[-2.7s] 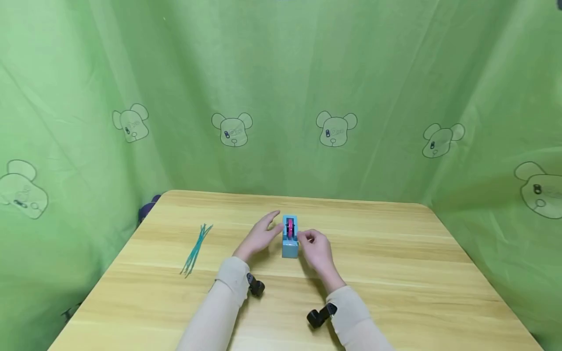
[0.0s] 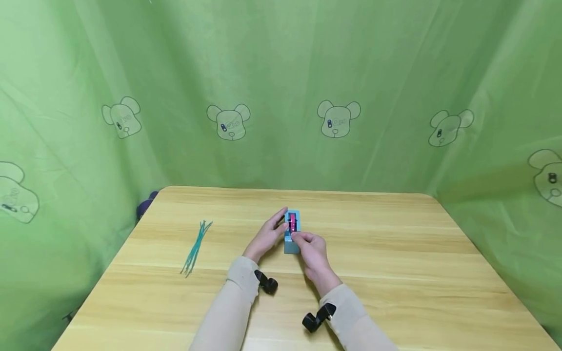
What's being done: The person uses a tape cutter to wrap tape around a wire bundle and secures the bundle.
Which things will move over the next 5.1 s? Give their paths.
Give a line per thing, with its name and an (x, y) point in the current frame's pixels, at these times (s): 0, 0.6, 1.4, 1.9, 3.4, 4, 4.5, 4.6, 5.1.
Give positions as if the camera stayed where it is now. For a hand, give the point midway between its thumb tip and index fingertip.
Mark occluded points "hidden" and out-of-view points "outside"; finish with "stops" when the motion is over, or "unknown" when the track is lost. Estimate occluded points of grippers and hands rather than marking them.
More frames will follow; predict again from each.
strip of clear tape: (292, 233) (291, 233) (292, 237) (293, 240) (292, 249) stops
right hand: (305, 233) (306, 234) (306, 241) (305, 246) (305, 260) (304, 266) stops

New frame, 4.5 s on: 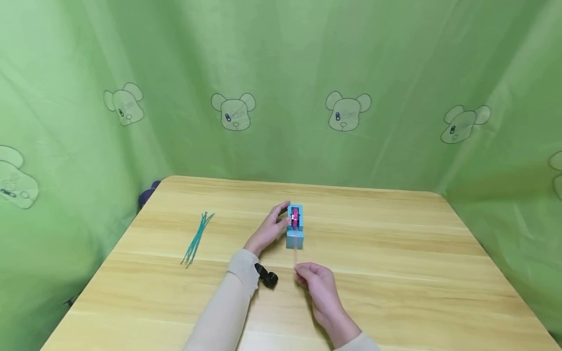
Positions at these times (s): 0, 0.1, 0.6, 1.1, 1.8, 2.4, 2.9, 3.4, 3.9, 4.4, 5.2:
left hand: (303, 209) (303, 208) (303, 208) (302, 210) (292, 213) (280, 214) (269, 216) (253, 219) (235, 221) (216, 226) (210, 236)

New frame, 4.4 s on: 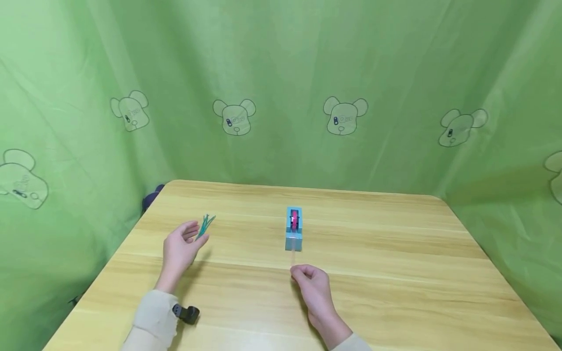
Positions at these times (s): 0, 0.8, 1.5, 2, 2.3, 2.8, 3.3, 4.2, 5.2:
left hand: (217, 227) (211, 237) (213, 239) stops

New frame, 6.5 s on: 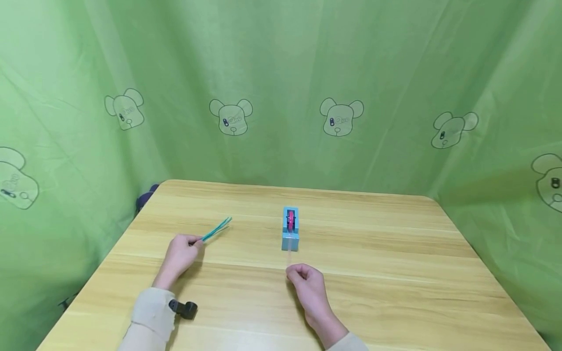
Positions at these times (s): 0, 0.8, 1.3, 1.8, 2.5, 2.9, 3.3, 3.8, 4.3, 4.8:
bundle of teal wires: (203, 240) (213, 242) (221, 247) (228, 250) (236, 256) (244, 256) (249, 256) (252, 258) (257, 258) (262, 259)
left hand: (218, 238) (227, 241) (235, 247) (244, 252) (251, 255) (258, 256) (263, 256) (266, 256) (270, 258) (276, 259)

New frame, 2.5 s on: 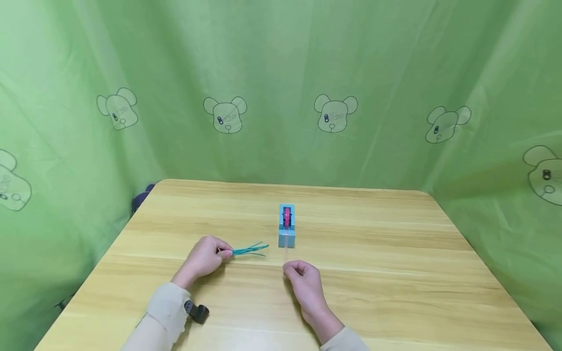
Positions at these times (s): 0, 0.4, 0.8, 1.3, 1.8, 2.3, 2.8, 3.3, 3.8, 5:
bundle of teal wires: (233, 253) (240, 254) (246, 254) (249, 255) (254, 256) (259, 257) (263, 258) (270, 258) (275, 259) (284, 259)
left hand: (248, 253) (254, 254) (259, 254) (262, 253) (267, 255) (272, 256) (277, 257) (283, 258) (289, 259) (295, 259)

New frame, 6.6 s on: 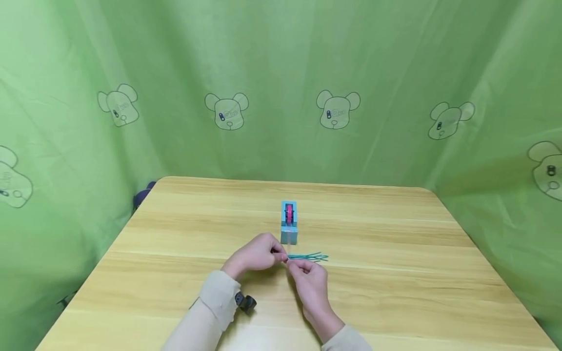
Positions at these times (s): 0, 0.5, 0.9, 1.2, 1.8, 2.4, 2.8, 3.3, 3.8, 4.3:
right hand: (301, 260) (301, 260) (302, 260) (300, 261) (301, 260) (297, 265) (295, 268) (297, 267) (297, 261) (302, 246)

